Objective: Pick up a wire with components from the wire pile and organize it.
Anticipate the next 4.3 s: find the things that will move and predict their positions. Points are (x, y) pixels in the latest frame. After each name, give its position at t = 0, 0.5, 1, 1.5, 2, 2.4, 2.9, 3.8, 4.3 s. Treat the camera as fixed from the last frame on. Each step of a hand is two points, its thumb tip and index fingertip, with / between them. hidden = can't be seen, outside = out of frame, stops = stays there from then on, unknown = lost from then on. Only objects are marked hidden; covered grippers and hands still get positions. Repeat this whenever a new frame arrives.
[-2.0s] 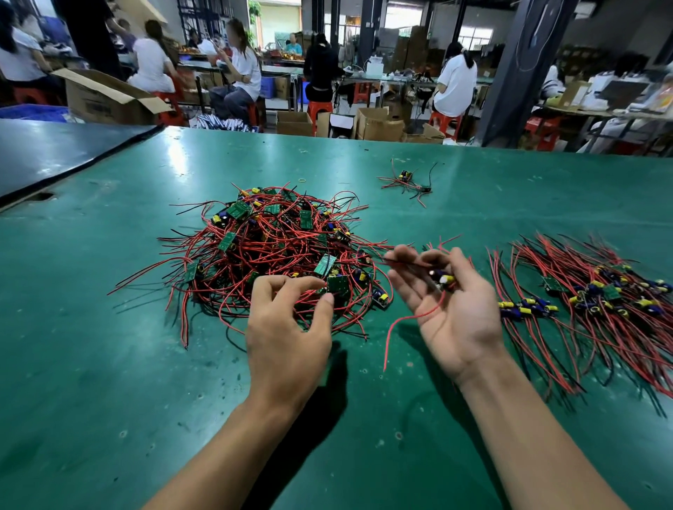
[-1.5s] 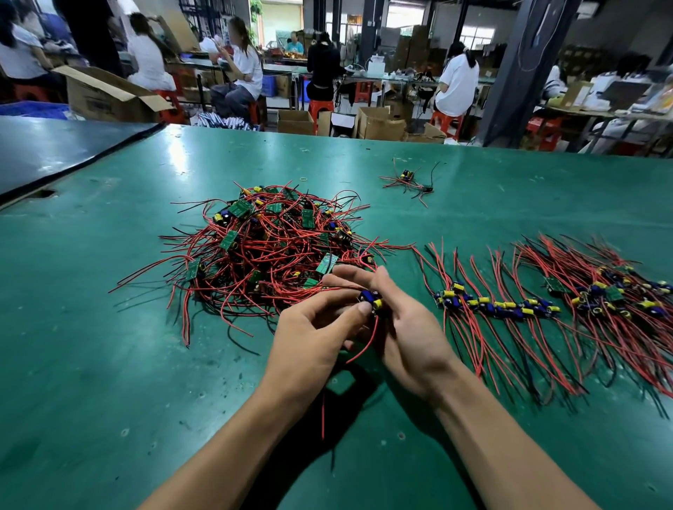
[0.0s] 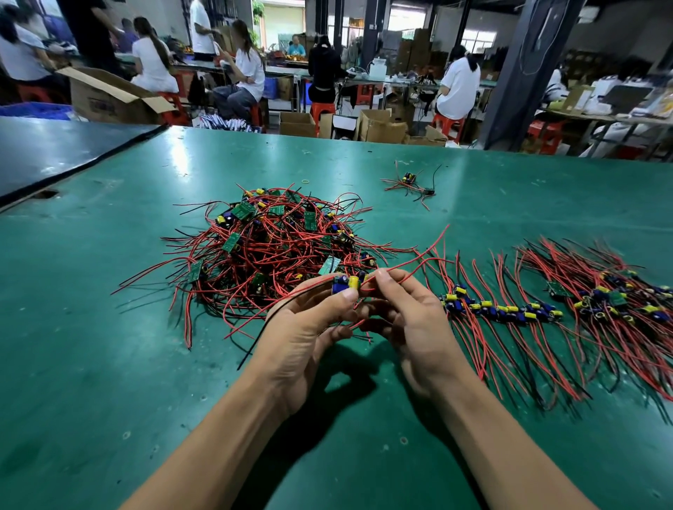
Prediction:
small circuit board with red and black wires: (346, 284) (379, 310) (364, 345) (363, 356) (356, 354) (355, 353) (357, 358) (359, 361) (364, 369)
left hand: (358, 302)/(355, 286) (354, 288)/(372, 299) (370, 331)/(374, 327) (367, 336)/(373, 337) (360, 334)/(366, 332) (361, 327)/(364, 329) (365, 337)/(375, 343) (371, 327)/(385, 329) (374, 346)/(382, 355)
right hand: (373, 276)/(366, 281) (368, 284)/(358, 291) (371, 282)/(380, 294) (369, 284)/(367, 295) (352, 309)/(359, 320) (362, 307)/(358, 311) (353, 314)/(351, 314) (349, 303)/(335, 328) (360, 293)/(343, 321)

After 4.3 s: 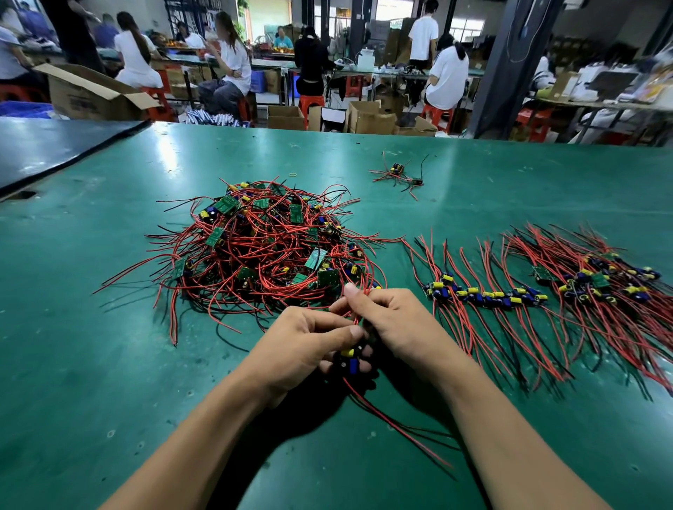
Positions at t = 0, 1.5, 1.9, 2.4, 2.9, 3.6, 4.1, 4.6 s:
small circuit board with red and black wires: (350, 359) (350, 365) (332, 356) (333, 354) (338, 360) (333, 361) (337, 359) (323, 346)
left hand: (360, 335)/(368, 344) (369, 335)/(371, 343) (353, 320)/(362, 327) (356, 322)/(359, 331) (359, 328)/(371, 338) (359, 327)/(365, 339) (358, 324)/(362, 336) (352, 312)/(355, 325)
right hand: (344, 282)/(329, 311) (383, 261)/(361, 292) (340, 291)/(323, 311) (367, 269)/(358, 290) (392, 261)/(389, 296) (385, 267)/(398, 291) (397, 251)/(371, 290) (349, 281)/(340, 299)

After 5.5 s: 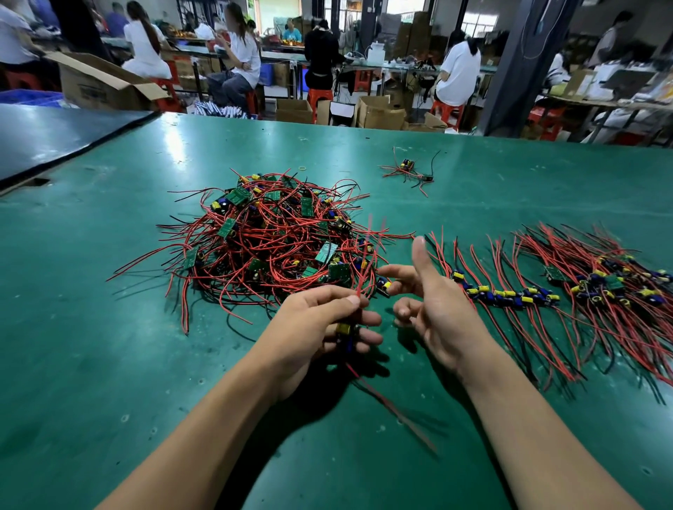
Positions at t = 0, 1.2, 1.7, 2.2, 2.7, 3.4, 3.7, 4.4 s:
small circuit board with red and black wires: (346, 335) (337, 276) (373, 267) (371, 303) (370, 321) (354, 341) (353, 339) (357, 351)
left hand: (356, 297)/(365, 301) (314, 255)/(314, 256) (351, 288)/(363, 280) (363, 299)/(362, 294) (365, 320)/(361, 307) (369, 314)/(377, 322) (367, 314)/(374, 320) (378, 316)/(384, 329)
right hand: (403, 248)/(374, 281) (356, 268)/(354, 283) (409, 243)/(397, 259) (372, 265)/(365, 281) (371, 277)/(365, 279) (348, 296)/(333, 298) (354, 283)/(332, 298) (381, 255)/(358, 286)

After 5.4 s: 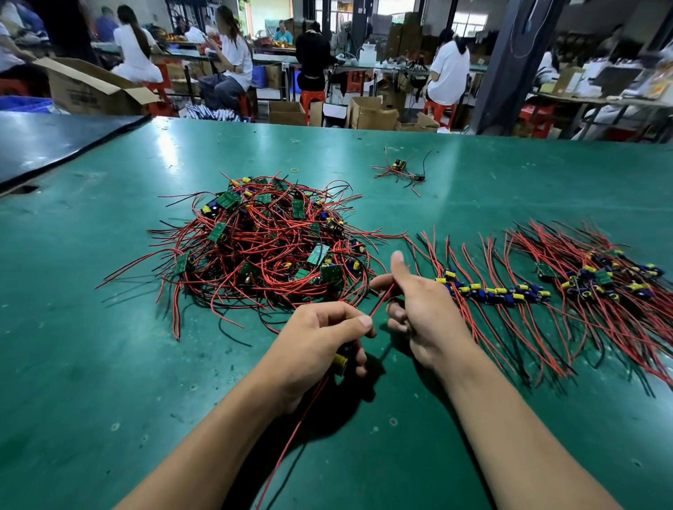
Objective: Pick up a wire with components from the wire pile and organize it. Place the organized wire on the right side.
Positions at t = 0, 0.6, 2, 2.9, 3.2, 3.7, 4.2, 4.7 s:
small circuit board with red and black wires: (343, 359) (339, 355) (344, 310) (396, 300) (417, 293) (427, 281) stops
small circuit board with red and black wires: (331, 272) (331, 272) hidden (337, 278) (342, 280) (344, 288) (387, 254) (381, 262)
left hand: (371, 320)/(374, 337) (364, 315)/(367, 331) (310, 258)/(343, 262) (335, 298)/(329, 271) (334, 296)/(335, 279) (338, 297)/(347, 282) (329, 288)/(321, 253) (344, 285)/(351, 282)
right hand: (390, 254)/(373, 288) (357, 272)/(338, 297) (334, 307)/(354, 281) (372, 294)/(375, 290) (396, 287)/(404, 278) (348, 284)/(346, 287) (400, 247)/(388, 249) (383, 264)/(365, 266)

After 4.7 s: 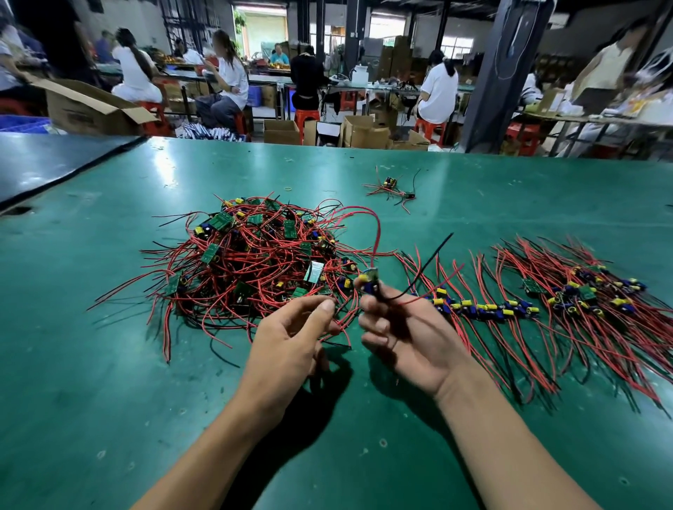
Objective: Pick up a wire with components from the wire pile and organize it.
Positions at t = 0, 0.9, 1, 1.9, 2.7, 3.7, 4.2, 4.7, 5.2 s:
small circuit board with red and black wires: (369, 282) (334, 336) (340, 344) (334, 360) (333, 370) (324, 365) (318, 360) (324, 364) (322, 366)
left hand: (333, 304)/(340, 301) (356, 333)/(355, 340) (363, 341)/(360, 346) (346, 331)/(355, 345) (353, 334)/(356, 350) (354, 335)/(347, 355) (342, 328)/(347, 342) (350, 331)/(351, 347) (352, 337)/(351, 354)
right hand: (371, 283)/(354, 286) (340, 298)/(327, 315) (343, 293)/(329, 317) (333, 305)/(319, 322) (354, 288)/(329, 314) (391, 269)/(376, 310) (329, 309)/(315, 321) (370, 278)/(354, 296) (397, 267)/(385, 287)

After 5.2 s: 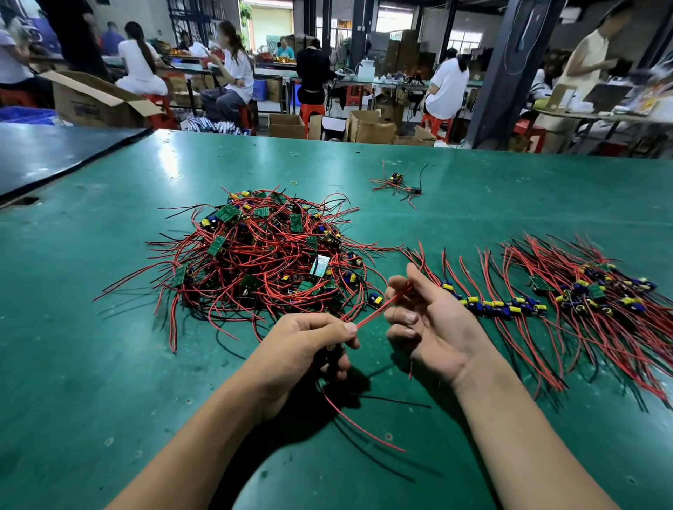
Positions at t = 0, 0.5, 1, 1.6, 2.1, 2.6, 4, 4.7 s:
small circuit board with red and black wires: (329, 359) (331, 359) (322, 317) (333, 296) (357, 301) (354, 343) (344, 364) (343, 363)
left hand: (359, 330)/(358, 347) (357, 326)/(359, 344) (321, 289)/(330, 297) (315, 279)/(314, 278) (338, 299)/(351, 302) (361, 332)/(365, 325) (361, 331)/(361, 347) (358, 328)/(358, 352)
right hand: (404, 262)/(393, 281) (402, 262)/(371, 284) (350, 330)/(341, 319) (349, 289)/(339, 290) (372, 275)/(368, 294) (350, 295)/(357, 294) (363, 291)/(352, 308) (338, 303)/(330, 322)

